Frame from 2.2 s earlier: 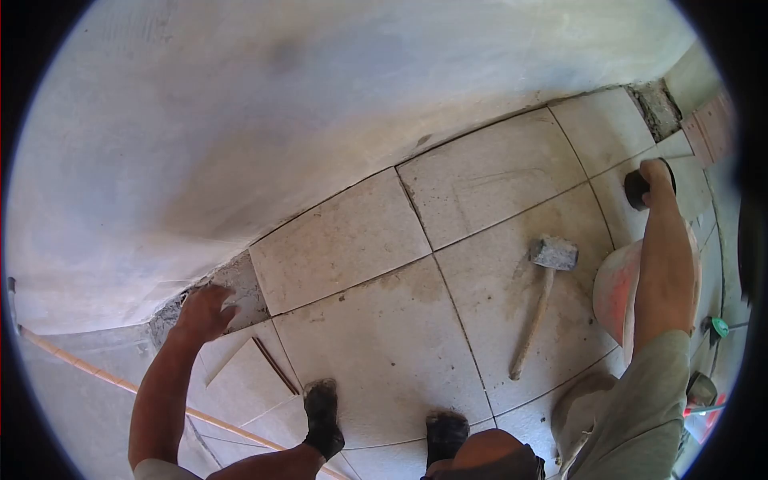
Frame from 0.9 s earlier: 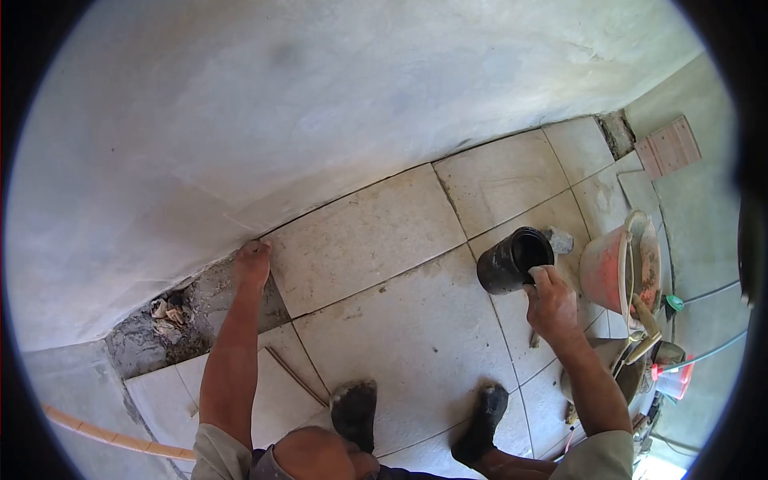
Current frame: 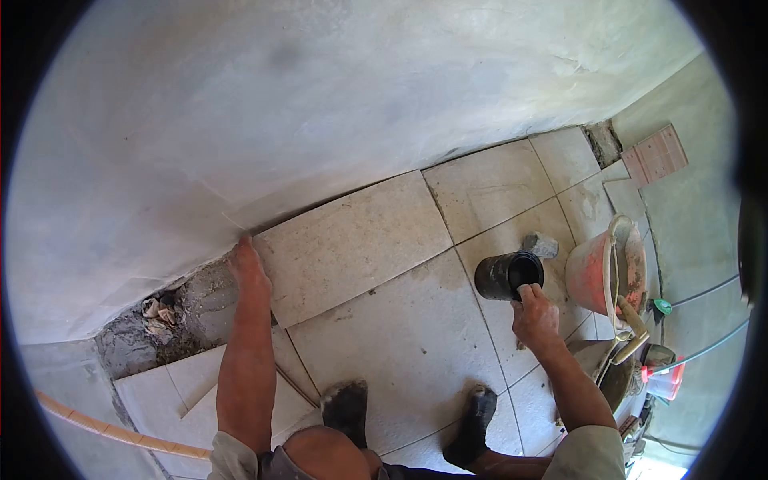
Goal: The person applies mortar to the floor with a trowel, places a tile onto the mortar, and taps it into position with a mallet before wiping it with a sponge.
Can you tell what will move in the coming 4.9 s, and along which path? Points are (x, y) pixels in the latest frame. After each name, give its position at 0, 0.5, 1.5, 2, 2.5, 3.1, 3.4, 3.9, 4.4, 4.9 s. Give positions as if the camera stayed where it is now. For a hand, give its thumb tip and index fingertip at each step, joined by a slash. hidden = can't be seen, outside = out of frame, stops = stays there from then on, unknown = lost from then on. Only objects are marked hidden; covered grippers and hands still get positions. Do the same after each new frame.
black plastic cup: (509, 276) (508, 276) (540, 212) (454, 193) (454, 185) (463, 175) (534, 184) (536, 224) (571, 210) (566, 223)
large rectangular beige tile: (353, 246) (370, 266) (388, 294) (382, 293) (382, 292) (378, 288) (381, 286) (383, 279) (389, 275) (378, 268)
left hand: (244, 231)/(244, 232) (236, 272)/(245, 297) (279, 331)/(272, 347) (278, 328)/(270, 345) (274, 322)/(267, 340) (269, 317)/(264, 337) (270, 315)/(263, 336) (265, 310)/(260, 331) (256, 304)/(254, 325) (241, 301)/(253, 309)
right hand: (516, 305)/(521, 295) (517, 306)/(523, 297) (557, 240)/(559, 224) (475, 214)/(474, 211) (469, 204)/(471, 202) (479, 200)/(477, 190) (540, 205)/(551, 197) (547, 234)/(559, 231) (571, 213)/(583, 213) (509, 236)/(518, 221)

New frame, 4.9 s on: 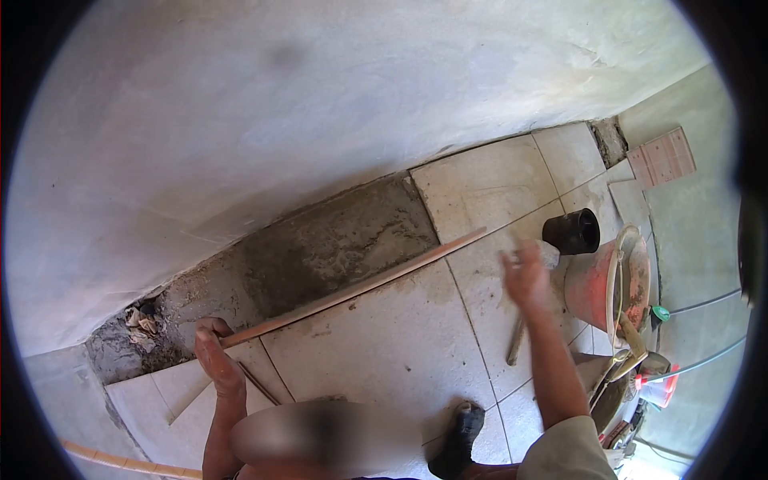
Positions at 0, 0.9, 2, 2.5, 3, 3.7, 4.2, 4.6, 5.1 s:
large rectangular beige tile: (354, 288) (334, 249) (331, 252) (335, 251) (332, 251) (337, 244) stops
wooden-handled mallet: (538, 276) (538, 276) (538, 276) (538, 276) (538, 276) (538, 276) (466, 264) (421, 282) (414, 289)
left hand: (206, 328)/(221, 334) (209, 269)/(215, 267) (214, 259)/(219, 252) (224, 254)/(227, 258) (232, 258)/(222, 258) (306, 283)/(288, 248) (346, 304)/(348, 276) stops
right hand: (507, 250)/(518, 233) (438, 229)/(443, 222) (431, 227)/(439, 223) (428, 225)/(440, 227) (428, 231)/(437, 227) (524, 285)/(545, 279) (463, 284)/(461, 293) (423, 301)/(425, 308) (415, 306)/(418, 313)

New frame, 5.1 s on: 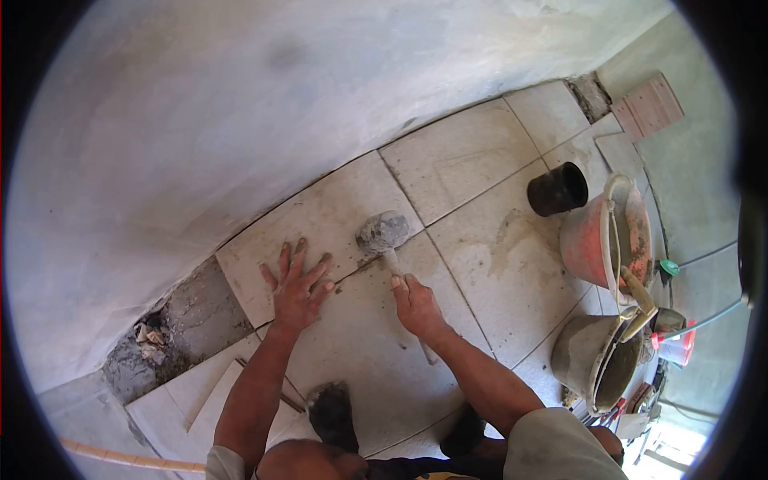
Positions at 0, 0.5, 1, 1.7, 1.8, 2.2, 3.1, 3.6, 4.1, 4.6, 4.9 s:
wooden-handled mallet: (394, 264) (366, 269) (386, 251) (395, 222) (395, 229) (369, 272) (332, 303) (307, 307) (306, 324) (308, 323) (315, 326)
left hand: (333, 286)/(327, 263) (326, 284)/(300, 247) (325, 284)/(302, 252) (328, 275)/(323, 239) (327, 276)/(323, 240) (310, 298)/(296, 265) (259, 322)/(240, 309) (253, 318)/(247, 324) (259, 322)/(250, 328) (260, 321)/(251, 327) (268, 322)/(250, 330)
right hand: (396, 280)/(402, 288) (373, 289)/(379, 293) (386, 267)/(393, 275) (397, 244)/(410, 249) (393, 249)/(407, 253) (372, 289)/(384, 290) (339, 314)/(351, 317) (316, 319)/(328, 337) (313, 333)/(328, 338) (319, 337)/(331, 345) (320, 338)/(337, 339)

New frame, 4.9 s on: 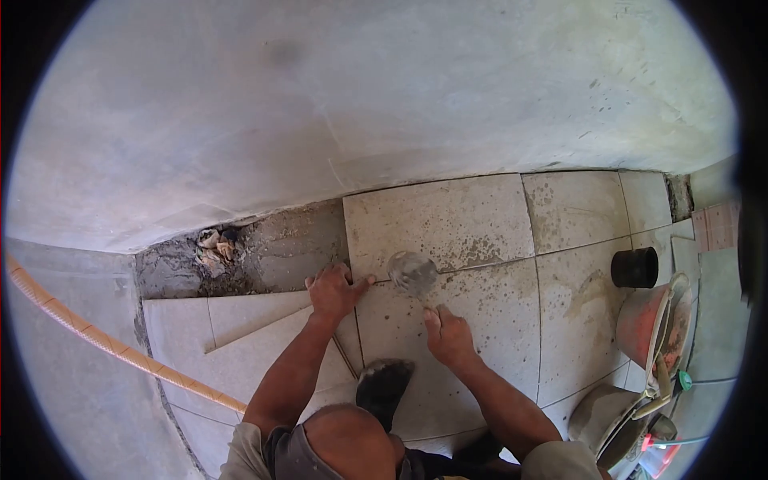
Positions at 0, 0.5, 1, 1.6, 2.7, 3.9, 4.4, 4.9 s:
wooden-handled mallet: (426, 301) (417, 300) (414, 299) (413, 298) (411, 294) (414, 256) (401, 267) (414, 270)
left hand: (371, 282)/(346, 282) (371, 282)/(347, 283) (371, 282)/(346, 281) (367, 282)/(346, 281) (369, 281)/(345, 277) (370, 281)/(345, 280) (371, 280)/(345, 277) (352, 272)/(338, 282)
right hand: (425, 314)/(434, 321) (423, 314)/(437, 318) (414, 312)/(429, 315) (418, 310)/(433, 313) (413, 307)/(430, 309) (418, 273)/(432, 278) (404, 286)/(420, 288) (417, 288)/(429, 290)

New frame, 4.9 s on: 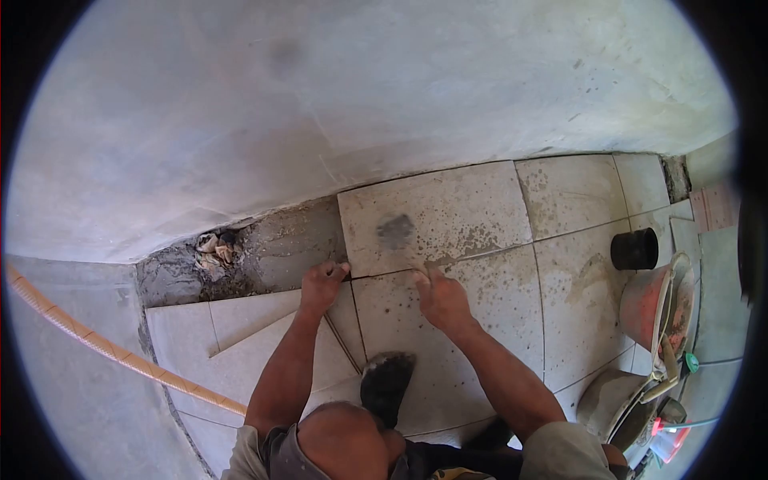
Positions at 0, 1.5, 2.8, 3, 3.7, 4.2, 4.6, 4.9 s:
wooden-handled mallet: (412, 262) (520, 260) (525, 220) (520, 212) (511, 227) (515, 238) (521, 234) (515, 232)
left hand: (349, 267)/(336, 278) (430, 255)/(428, 223) (475, 239)/(483, 181) (482, 238)/(485, 180) (485, 237)/(474, 175) stops
right hand: (415, 279)/(428, 281) (516, 275)/(514, 283) (529, 232)/(519, 246) (525, 226)/(513, 237) (518, 240)/(509, 248) (521, 245)/(512, 258) (525, 241)/(513, 253) (524, 248)/(520, 256)

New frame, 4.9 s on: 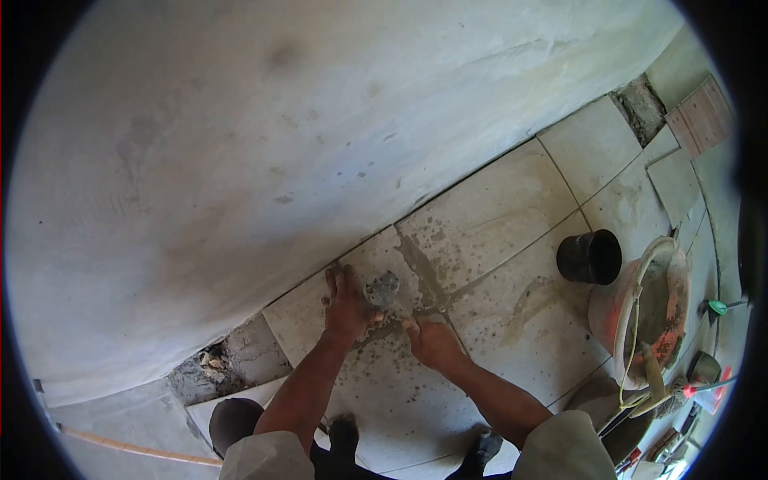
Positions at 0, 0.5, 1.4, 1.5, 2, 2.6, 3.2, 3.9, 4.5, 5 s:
wooden-handled mallet: (400, 312) (396, 317) (402, 309) (401, 309) (401, 312) (406, 313) (395, 327) (412, 334) (423, 336) (424, 337)
left hand: (379, 322)/(346, 270) (379, 323)/(344, 274) (379, 314)/(341, 269) (380, 315)/(339, 269) (380, 321)/(342, 272) (377, 316)/(339, 273) (369, 322)/(331, 289) unknown
right hand: (405, 331)/(417, 329) (402, 328)/(420, 326) (409, 321)/(427, 319) (408, 320)/(426, 316) (406, 329)/(425, 325) (413, 330)/(432, 330) (401, 343)/(411, 340) (414, 354)/(427, 353) (426, 350)/(439, 354) (426, 354)/(440, 355)

